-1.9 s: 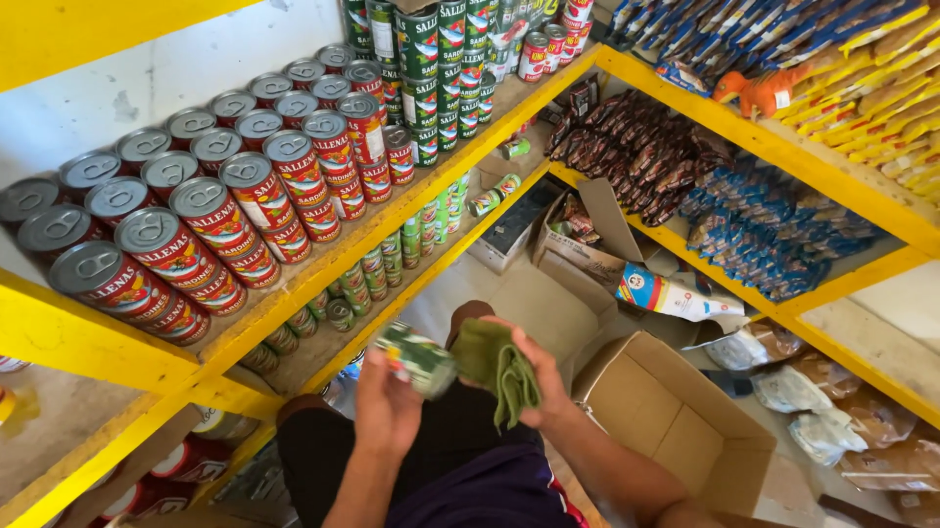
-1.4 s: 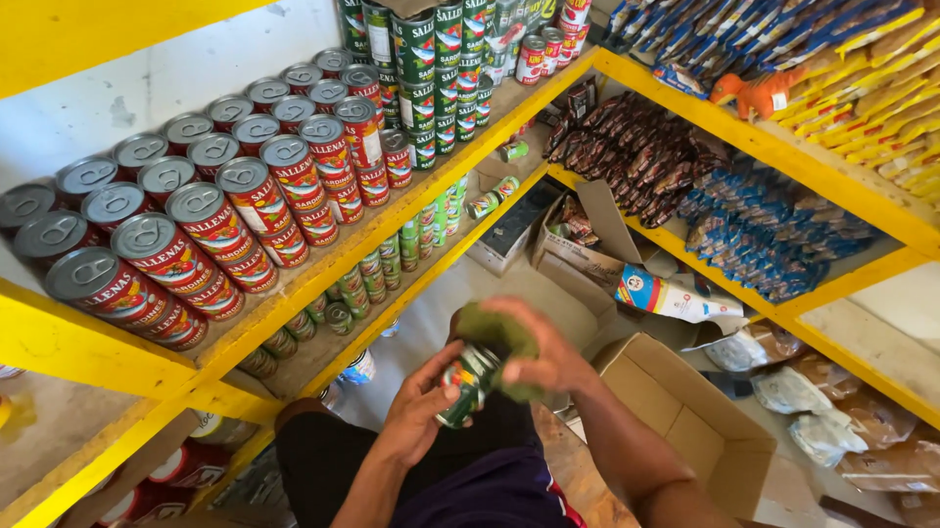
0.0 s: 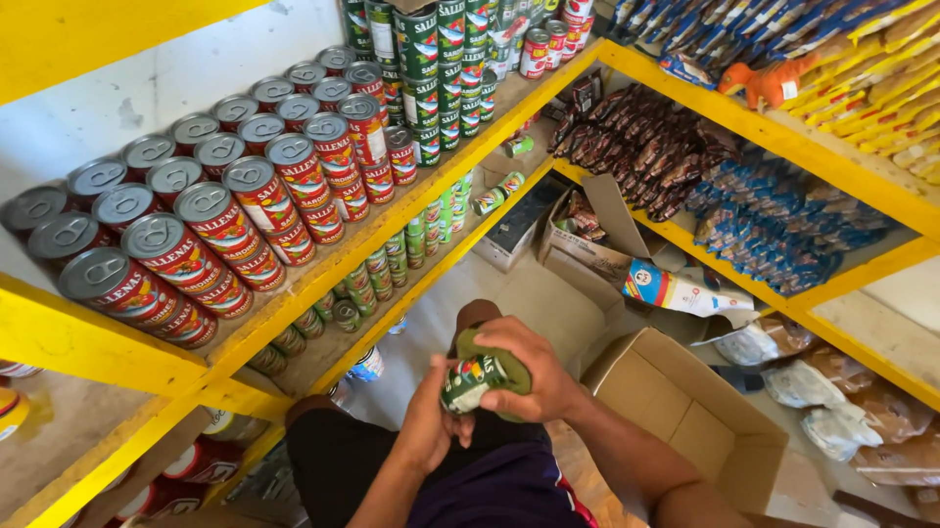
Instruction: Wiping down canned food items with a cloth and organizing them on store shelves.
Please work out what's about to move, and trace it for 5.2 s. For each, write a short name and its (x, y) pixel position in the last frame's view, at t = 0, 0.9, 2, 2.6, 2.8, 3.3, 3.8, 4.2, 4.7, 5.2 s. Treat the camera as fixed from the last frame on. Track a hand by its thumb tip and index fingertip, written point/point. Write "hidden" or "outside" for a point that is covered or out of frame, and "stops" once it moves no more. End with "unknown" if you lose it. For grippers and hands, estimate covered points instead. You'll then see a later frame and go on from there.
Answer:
green sardine can: (473, 381) (489, 381) (498, 398) (470, 377) (475, 374) (481, 391) (485, 383) (492, 374) stops
olive green cloth: (501, 367) (514, 357) (504, 351) (504, 373) (514, 371) (509, 380) (519, 360) stops
left hand: (431, 357)/(469, 369) (448, 372)/(476, 368) (487, 399)/(497, 381) (471, 390)/(475, 366) (424, 358)/(458, 350) (451, 363)/(480, 395) (437, 370)/(482, 366) (494, 411)/(469, 360) stops
right hand: (482, 399)/(475, 342) (508, 379)/(483, 331) (500, 373)/(477, 322) (476, 419)/(489, 347) (496, 406)/(494, 344) (488, 418)/(480, 359) (504, 397)/(495, 337) (516, 380)/(503, 326) (525, 374)/(506, 319) (514, 370)/(495, 322)

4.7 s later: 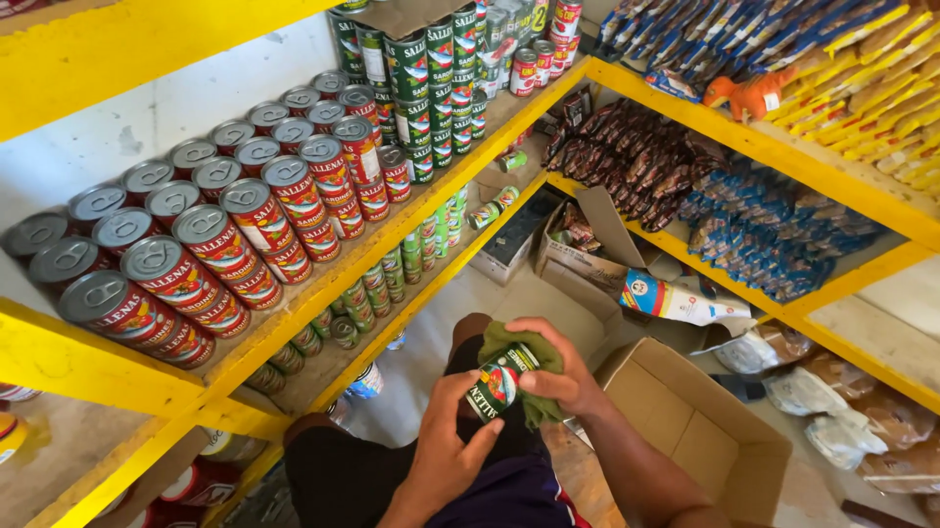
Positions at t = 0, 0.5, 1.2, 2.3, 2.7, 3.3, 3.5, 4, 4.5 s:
green sardine can: (499, 381) (493, 382) (496, 379) (495, 380) (484, 379) (442, 381) (461, 416) (465, 392) (477, 381)
olive green cloth: (529, 365) (524, 366) (533, 362) (532, 369) (523, 375) (497, 349) (484, 394) (492, 378) (511, 378)
left hand: (497, 425)/(476, 374) (493, 420)/(472, 374) (473, 403)/(463, 363) (488, 419)/(468, 375) (473, 404)/(457, 360) (418, 366)/(450, 366) (448, 390)/(469, 394) (435, 370)/(468, 385) (480, 404)/(457, 373)
right hand: (525, 384)/(506, 331) (515, 380)/(495, 333) (520, 387)/(506, 330) (516, 387)/(502, 337) (503, 391)/(496, 341) (471, 383)/(489, 308) (467, 433)/(449, 366) (470, 418)/(470, 353) (498, 382)/(488, 342)

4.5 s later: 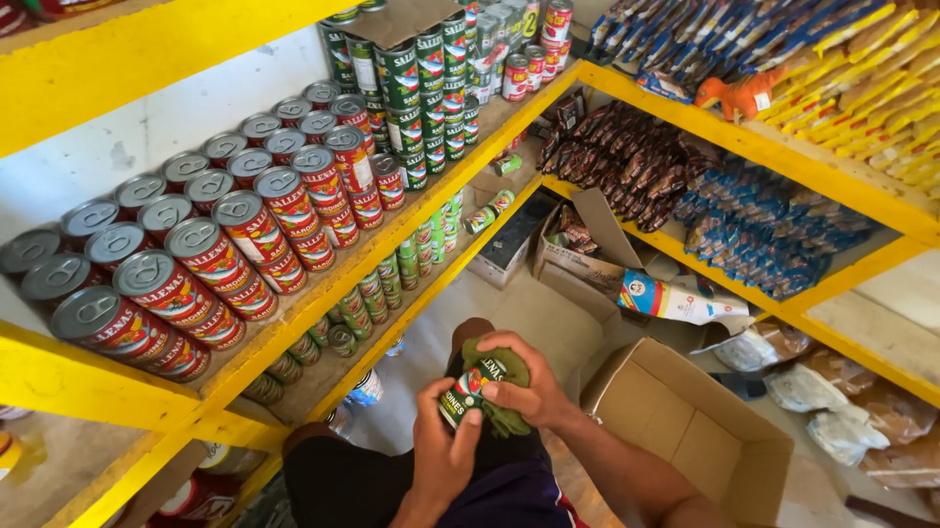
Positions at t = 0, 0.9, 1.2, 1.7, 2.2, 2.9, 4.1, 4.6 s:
green sardine can: (470, 392) (480, 394) (486, 385) (487, 394) (477, 407) (442, 400) (447, 433) (433, 420)
olive green cloth: (504, 387) (516, 378) (520, 371) (522, 374) (508, 381) (469, 418) (470, 423) (469, 411)
left hand: (474, 415)/(451, 384) (430, 388)/(482, 402) (491, 425)/(464, 375) (445, 389)/(483, 405) (445, 406)/(475, 404) (452, 428)/(427, 369) (421, 408)/(456, 438) (434, 428)/(423, 417)
right hand: (490, 391)/(480, 352) (495, 402)/(490, 355) (503, 385)/(495, 341) (501, 402)/(495, 356) (492, 406)/(481, 361) (445, 461)/(472, 384) (486, 427)/(446, 387) (451, 419)/(440, 375)

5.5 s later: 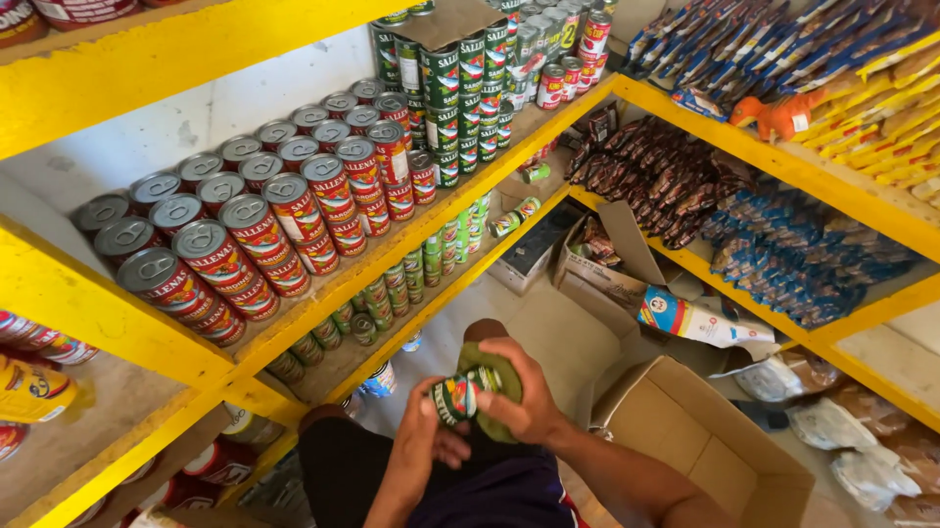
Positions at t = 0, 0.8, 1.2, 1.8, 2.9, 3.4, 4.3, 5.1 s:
green sardine can: (463, 396) (440, 403) (423, 405) (455, 417) (473, 421) (462, 423) (458, 420) (461, 404)
olive green cloth: (496, 386) (479, 414) (498, 361) (486, 406) (497, 402) (502, 367) (486, 414) (496, 398)
left hand: (426, 399)/(443, 380) (426, 405)/(414, 375) (401, 393)/(433, 380) (466, 430)/(446, 404) (463, 422)/(474, 408) (465, 441)/(467, 414) (435, 410)/(453, 417) (422, 412)/(451, 401)
right hand: (480, 401)/(479, 347) (460, 437)/(468, 378) (493, 370)/(502, 317) (466, 408)/(455, 373) (476, 408)/(459, 374) (505, 367)/(491, 324) (469, 433)/(462, 376) (478, 395)/(468, 359)

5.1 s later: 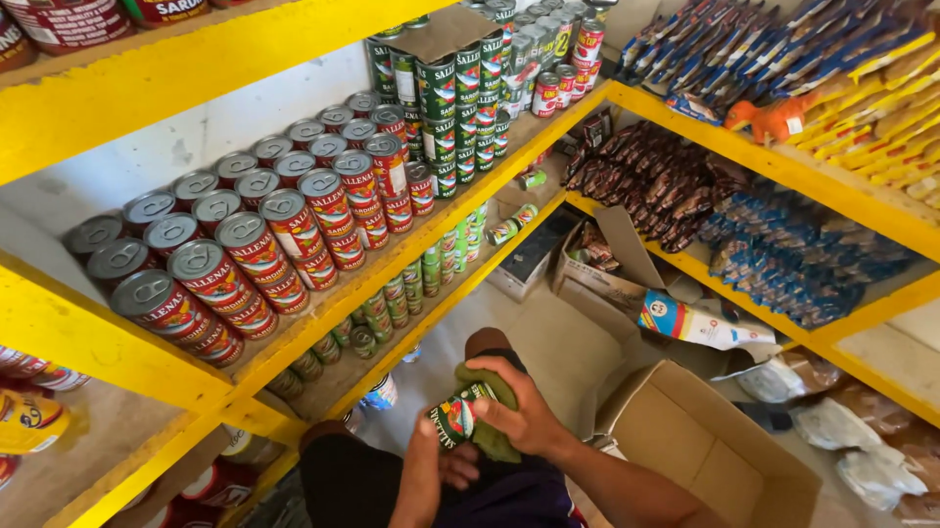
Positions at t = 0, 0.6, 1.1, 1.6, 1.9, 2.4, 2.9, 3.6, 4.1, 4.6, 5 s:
green sardine can: (460, 415) (472, 418) (464, 416) (471, 420) (463, 419) (423, 426) (415, 434) (422, 438) (410, 431) (402, 427) (429, 439)
olive green cloth: (495, 409) (501, 411) (500, 410) (505, 412) (501, 413) (480, 448) (437, 440) (435, 414) (423, 413) (431, 440) (429, 405)
left hand: (420, 423)/(450, 411) (472, 463)/(452, 409) (448, 435)/(446, 407) (474, 460)/(448, 407) (447, 433)/(448, 413) (389, 421)/(395, 395) (397, 428)/(427, 401) (401, 427)/(423, 400) (402, 427)/(404, 404) (374, 421)/(407, 414) (408, 431)/(423, 406)
right hand: (477, 406)/(467, 370) (488, 391)/(473, 369) (486, 405)/(477, 371) (494, 386)/(479, 368) (485, 412)/(475, 373) (466, 438)/(452, 399) (429, 470)/(435, 382) (438, 398)/(430, 351) (431, 428)/(423, 376) (433, 522)/(424, 395) (440, 419)/(435, 361)

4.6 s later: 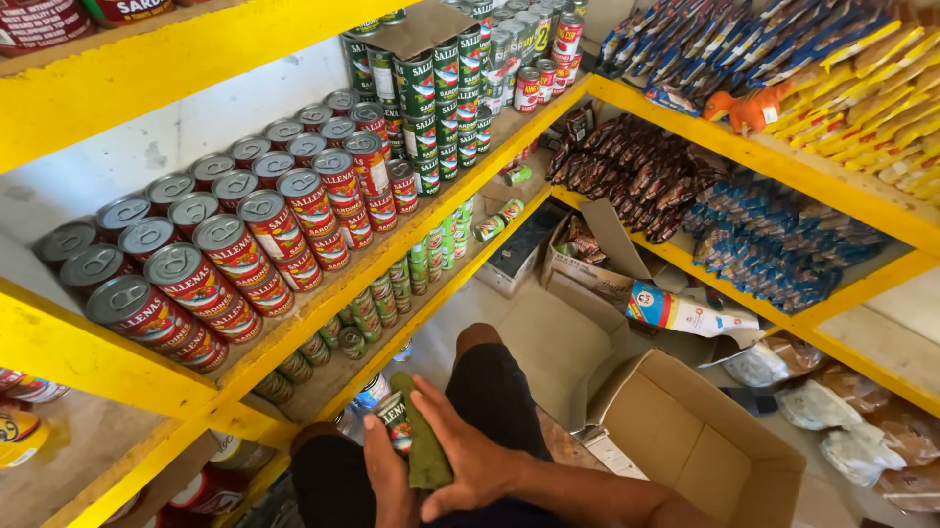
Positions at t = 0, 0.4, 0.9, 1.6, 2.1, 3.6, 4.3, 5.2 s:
green sardine can: (397, 427) (424, 437) (405, 428) (397, 442) (412, 446) (406, 431) (420, 442) (421, 443)
olive green cloth: (423, 437) (420, 403) (425, 426) (444, 431) (413, 416) (426, 424) (422, 408) (425, 411)
left hand: (368, 423)/(401, 414) (402, 430)/(416, 405) (384, 430)/(399, 400) (360, 430)/(389, 402) (394, 441)/(405, 415) (398, 430)/(411, 409) (406, 427)/(417, 415) (394, 422)/(428, 408)
right hand: (428, 518)/(415, 393) (432, 416)/(425, 359) (427, 448)/(421, 378) (448, 419)/(428, 382) (418, 422)/(418, 369) (417, 417)/(412, 368) (422, 389)/(408, 363) (424, 413)/(416, 372)

